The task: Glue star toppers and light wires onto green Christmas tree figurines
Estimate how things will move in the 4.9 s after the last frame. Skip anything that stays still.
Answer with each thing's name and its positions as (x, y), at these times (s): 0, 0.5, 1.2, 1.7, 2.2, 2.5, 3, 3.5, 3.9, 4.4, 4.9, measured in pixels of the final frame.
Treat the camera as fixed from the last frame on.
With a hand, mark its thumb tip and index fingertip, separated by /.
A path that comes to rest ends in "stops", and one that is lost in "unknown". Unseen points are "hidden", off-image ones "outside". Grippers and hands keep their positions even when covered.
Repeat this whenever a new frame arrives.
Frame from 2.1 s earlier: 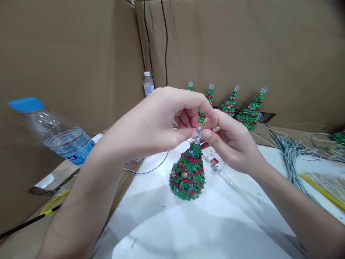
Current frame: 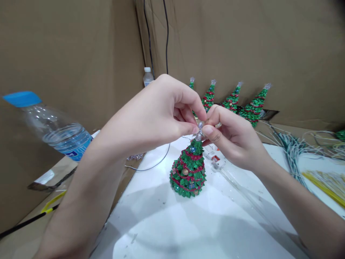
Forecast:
left hand: (199, 124)/(205, 129) (197, 126)/(205, 126) (198, 130)/(203, 132) (203, 130)/(198, 132) (206, 134)/(200, 137) (200, 134)/(193, 136) (200, 132)/(193, 137) (195, 135)/(189, 140) (195, 134)/(183, 143) (189, 132)/(182, 141) (189, 134)/(187, 144)
right hand: (200, 134)/(211, 138) (200, 135)/(211, 139) (200, 134)/(211, 141) (202, 130)/(212, 140) (201, 136)/(213, 142) (201, 138)/(213, 143) (200, 138)/(214, 144) (202, 138)/(214, 143) (199, 144)/(214, 143) (199, 137)/(217, 142) (204, 134)/(209, 141)

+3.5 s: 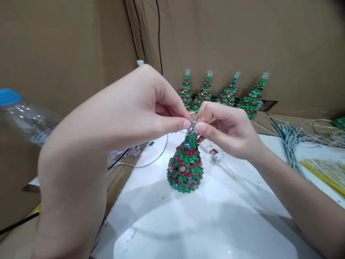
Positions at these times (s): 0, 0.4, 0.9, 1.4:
left hand: (188, 128)/(183, 134) (188, 127)/(177, 137) (182, 125)/(176, 136) (182, 128)/(181, 138)

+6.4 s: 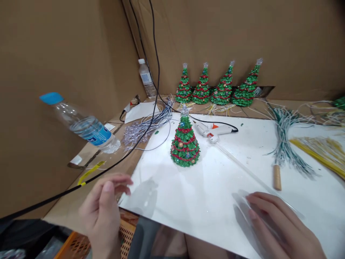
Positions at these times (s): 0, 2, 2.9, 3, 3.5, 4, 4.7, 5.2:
green Christmas tree figurine: (185, 144) (185, 144) (184, 148) (184, 151) (189, 161) (190, 161) (196, 169) (198, 169)
clear star topper: (184, 110) (184, 110) (184, 114) (185, 118) (197, 137) (194, 135) (204, 141) (207, 142)
wooden-handled awl: (277, 169) hidden (267, 173) (257, 168) (240, 145) (235, 155) (234, 163) (239, 164)
left hand: (111, 182)/(124, 180) (177, 175)/(169, 152) (185, 165)/(175, 143) (184, 167)/(174, 144) (182, 173)/(176, 149) (182, 174)/(177, 147) (189, 184)/(184, 153) (190, 184)/(185, 153)

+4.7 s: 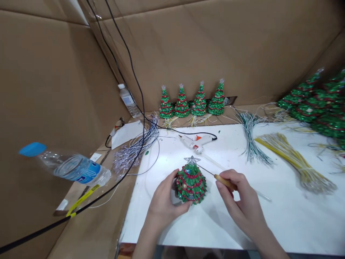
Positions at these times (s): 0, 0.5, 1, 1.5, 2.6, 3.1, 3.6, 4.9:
wooden-handled awl: (217, 177) (220, 177) (219, 176) (219, 176) (224, 167) (222, 162) stops
right hand: (220, 184)/(220, 181) (223, 184)/(223, 181) (223, 182)/(223, 181) (222, 184)/(220, 177) (227, 172)/(230, 169) (227, 162)/(224, 165) (222, 160)/(222, 162) (222, 163)/(227, 163)

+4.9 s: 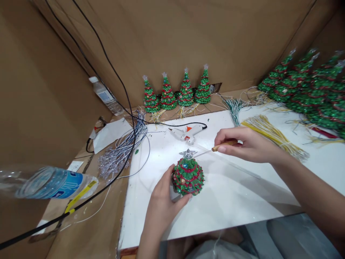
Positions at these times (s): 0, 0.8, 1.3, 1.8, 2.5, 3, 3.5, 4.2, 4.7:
right hand: (215, 152)/(220, 151) (216, 149)/(221, 151) (218, 149)/(218, 151) (215, 153)/(222, 151) (215, 155)/(222, 152) (219, 155)/(222, 156) (226, 158)/(223, 155) (220, 149)/(222, 142) (220, 150)/(227, 148)

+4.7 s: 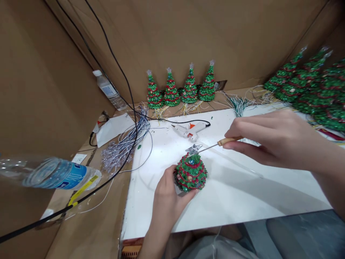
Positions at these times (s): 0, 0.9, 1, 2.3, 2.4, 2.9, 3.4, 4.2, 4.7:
wooden-handled awl: (220, 143) (219, 144) (220, 144) (219, 145) (219, 145) (218, 146) (219, 147) (218, 148) (218, 158)
right hand: (227, 146)/(233, 144) (227, 148)/(232, 146) (226, 149)/(231, 145) (224, 149)/(225, 144) (225, 149)/(227, 145) (223, 150)/(225, 148) (222, 151)/(225, 146) (222, 151)/(227, 151) (222, 162)/(226, 161)

